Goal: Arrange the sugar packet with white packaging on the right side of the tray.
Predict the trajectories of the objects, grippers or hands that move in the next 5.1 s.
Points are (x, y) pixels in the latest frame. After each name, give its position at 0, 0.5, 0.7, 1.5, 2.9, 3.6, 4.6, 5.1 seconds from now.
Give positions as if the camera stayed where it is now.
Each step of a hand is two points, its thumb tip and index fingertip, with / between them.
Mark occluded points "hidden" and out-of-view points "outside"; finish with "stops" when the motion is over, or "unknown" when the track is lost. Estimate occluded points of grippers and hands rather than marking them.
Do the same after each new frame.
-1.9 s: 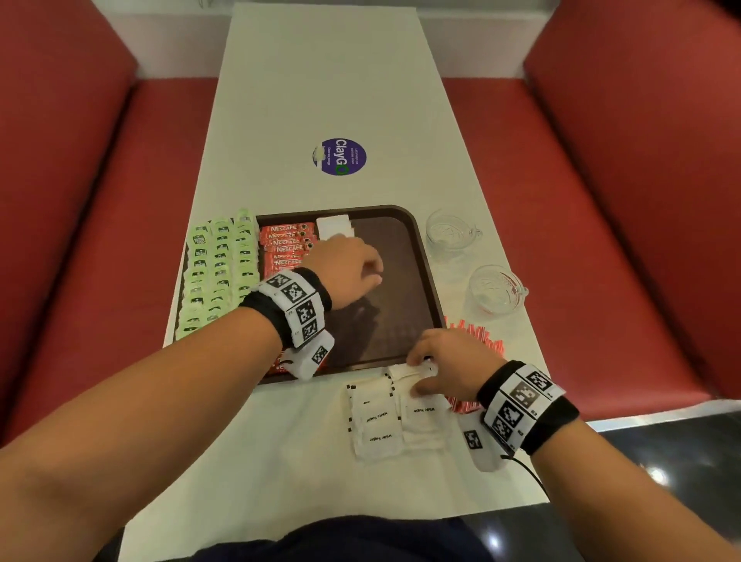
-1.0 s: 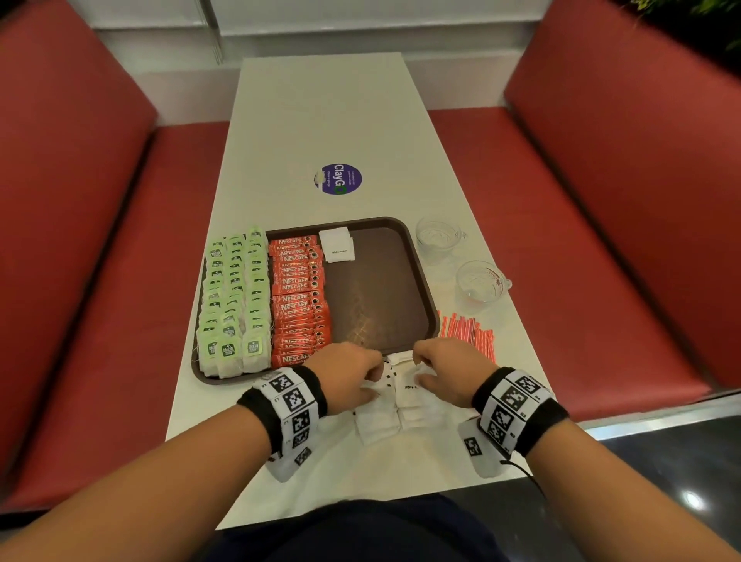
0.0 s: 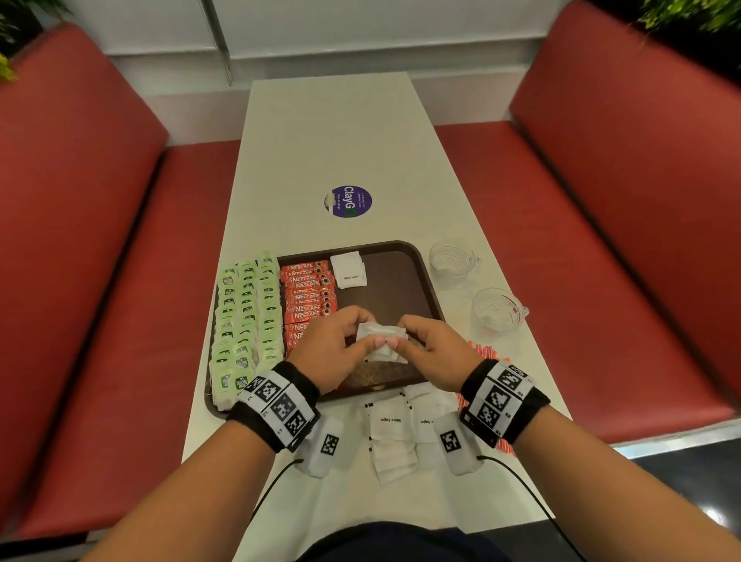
white sugar packet: (380, 336) (375, 312) (371, 301) (351, 277) hidden hidden hidden hidden
white sugar packet: (383, 346) (397, 320) (398, 314) (394, 298) (366, 270) (357, 285) hidden hidden
white sugar packet: hidden (392, 329) (402, 320) hidden (408, 285) (419, 293) (384, 297) (379, 273)
left hand: (382, 340)/(378, 331) (361, 303)/(366, 303) (357, 292)/(361, 290) (347, 281)/(337, 266) (354, 262)/(355, 266) (351, 282)/(345, 272) (378, 283)/(377, 285) (375, 287)/(369, 286)
right hand: (388, 338)/(399, 348) (402, 320)/(392, 301) (408, 305)/(391, 303) (402, 297)/(387, 278) (398, 292)/(392, 279) (411, 303)/(414, 295) (384, 304)/(386, 293) (388, 281)/(383, 286)

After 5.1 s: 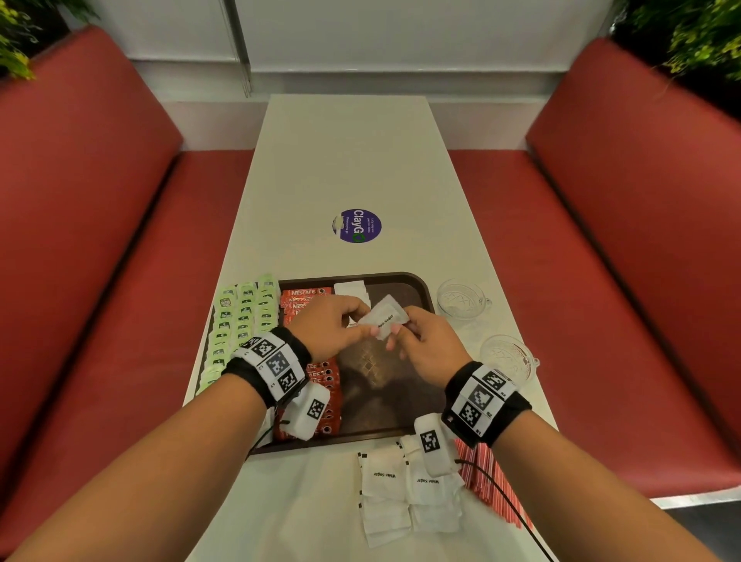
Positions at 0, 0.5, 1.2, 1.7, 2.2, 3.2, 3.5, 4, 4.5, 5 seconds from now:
white sugar packet: (384, 316) (358, 328) (361, 334) (361, 334) (361, 334) (361, 334) hidden hidden hidden hidden
white sugar packet: (383, 474) (383, 474) (383, 474) (383, 474) (389, 468) (374, 395) (374, 361) (361, 337) (363, 339) hidden
white sugar packet: hidden hidden (419, 447) (419, 447) (418, 448) (393, 396) (405, 366) (410, 368) (397, 362) (367, 335)
left hand: (379, 329)/(372, 327) (347, 319)/(337, 325) (363, 330)/(354, 316) (397, 387)/(390, 383) (389, 473)/(389, 446) (388, 400)/(383, 394) (365, 356)/(367, 353) (356, 331)/(349, 324) (365, 322)/(363, 323) (365, 322)/(364, 324)
right hand: (393, 323)/(387, 328) (412, 406)/(415, 393) (419, 466)/(416, 433) (419, 462)/(417, 439) (420, 477)/(424, 441) (390, 399)/(391, 385) (388, 367)/(387, 359) (411, 368)/(415, 370) (409, 350)/(401, 348) (405, 373)/(408, 354)

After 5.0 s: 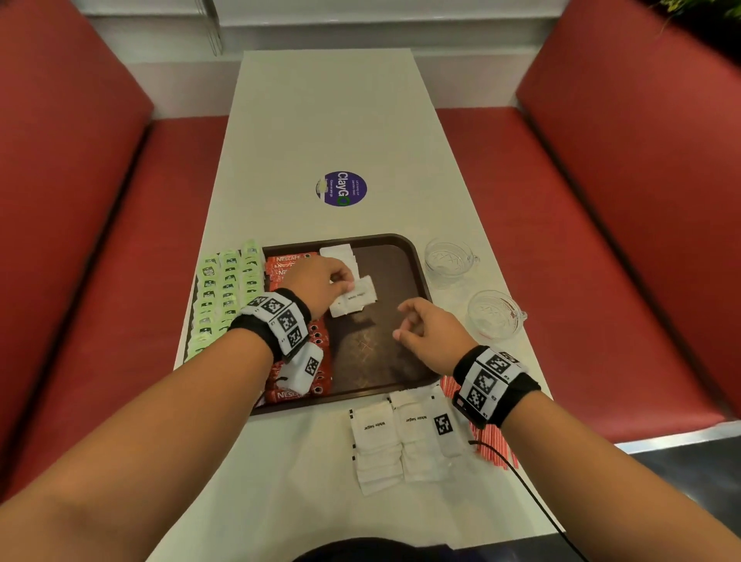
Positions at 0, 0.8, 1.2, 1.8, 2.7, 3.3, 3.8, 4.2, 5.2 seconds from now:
white sugar packet: (354, 297) (351, 312) (350, 313) (347, 317) (347, 317) hidden hidden hidden hidden
white sugar packet: (374, 424) (374, 424) (374, 424) (377, 412) (366, 355) (348, 315) (356, 318) hidden hidden
white sugar packet: hidden hidden (405, 404) (412, 395) (392, 358) (410, 335) (410, 346) (398, 340) (355, 323)
left hand: (351, 283)/(351, 286) (346, 299)/(345, 304) (380, 334)/(378, 335) (379, 414)/(377, 396) (363, 361)/(365, 355) (340, 310)/(336, 298) (356, 312)/(353, 312) (398, 342)/(391, 337) (347, 316)/(337, 314)
right hand: (394, 331)/(396, 313) (407, 411)/(408, 390) (408, 402)/(409, 399) (424, 381)/(422, 386) (379, 360)/(386, 362) (399, 346)/(408, 335) (401, 339)/(402, 342) (400, 323)/(413, 330) (408, 348)/(407, 349)

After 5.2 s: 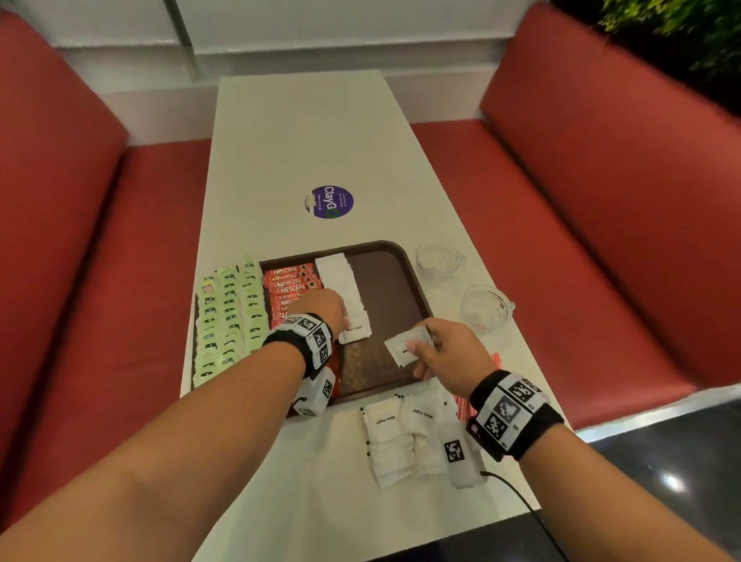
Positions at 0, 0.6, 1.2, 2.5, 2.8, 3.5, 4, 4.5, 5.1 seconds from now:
white sugar packet: (409, 345) (389, 338) (350, 328) (362, 342) (362, 342) hidden hidden hidden hidden
white sugar packet: (384, 418) (384, 418) (384, 418) (384, 418) (390, 413) (404, 358) (360, 350) (364, 351) (371, 354)
white sugar packet: hidden hidden (424, 413) (437, 381) (441, 375) (429, 364) (433, 340) (424, 342) (387, 333)
left hand: (347, 321)/(337, 320) (377, 307)/(367, 316) (342, 328)/(335, 319) (399, 409)/(391, 387) (394, 422)/(390, 393) (404, 366)/(397, 363) (356, 356)/(341, 341) (362, 353)/(362, 347) (369, 329)/(369, 331)
right hand: (412, 343)/(411, 344) (396, 334)/(394, 333) (404, 380)/(409, 361) (431, 384)/(436, 374) (442, 378)/(446, 376) (409, 372)/(417, 373) (423, 338)/(426, 340) (418, 344)/(412, 336) (405, 362)/(401, 336)

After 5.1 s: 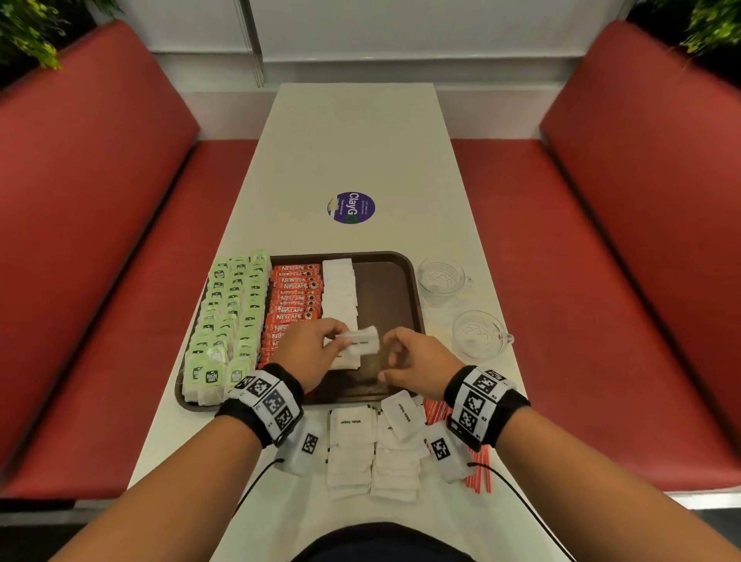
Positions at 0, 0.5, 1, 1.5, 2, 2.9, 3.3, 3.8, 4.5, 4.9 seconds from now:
white sugar packet: (359, 342) (343, 366) (345, 371) (345, 371) (345, 371) hidden hidden hidden hidden hidden
white sugar packet: (352, 424) (352, 424) (352, 424) (360, 425) (351, 415) (365, 384) (342, 373) (349, 373) hidden hidden
white sugar packet: (402, 415) (399, 406) (402, 394) (406, 400) (410, 397) (388, 386) (400, 378) (398, 371) (375, 363) (343, 379)
left hand: (348, 336)/(350, 337) (334, 357)/(329, 349) (349, 370)/(348, 359) (362, 430)/(365, 401) (351, 415)/(360, 406) (371, 397)/(363, 391) (339, 372)/(332, 365) (350, 379)/(351, 364) (363, 357)/(366, 355) (331, 372)/(332, 364)
right hand: (379, 375)/(381, 348) (396, 416)/(413, 387) (404, 394)/(403, 384) (415, 407)/(414, 402) (422, 399)/(395, 381) (370, 395)/(381, 399) (400, 380)/(399, 378) (403, 377)/(396, 372) (379, 381)/(389, 368) (391, 426)/(400, 400)

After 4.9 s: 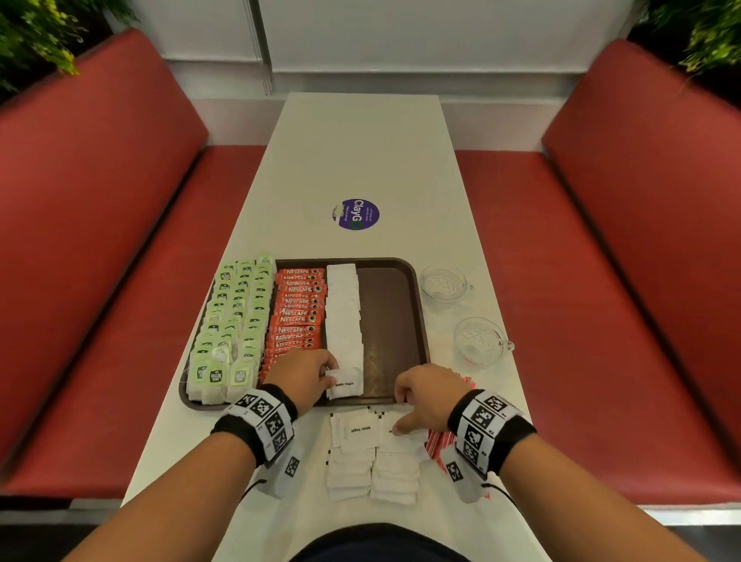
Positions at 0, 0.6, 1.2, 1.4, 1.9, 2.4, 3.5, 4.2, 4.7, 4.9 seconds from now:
white sugar packet: (359, 429) (359, 429) (368, 428) (371, 422) (380, 368) (376, 324) (375, 274) stops
white sugar packet: (397, 428) (395, 427) (409, 401) (412, 395) (411, 367) (407, 328) (397, 316) (393, 318) (370, 280) (371, 281)
left hand: (333, 375)/(334, 367) (347, 382)/(352, 369) (371, 432)/(378, 404) (371, 428)/(380, 409) (379, 364)/(379, 354) (374, 331)/(373, 325) (374, 278)/(372, 271) (383, 308)/(384, 310) (366, 269)/(362, 270) (367, 272)/(362, 265)
right hand: (391, 429)/(401, 404) (395, 433)/(396, 411) (411, 406)/(406, 394) (416, 399)/(414, 392) (395, 378)/(396, 361) (392, 332)/(392, 325) (397, 306)/(401, 300) (391, 321)/(399, 304) (391, 420)/(394, 397) (396, 433)/(400, 412)

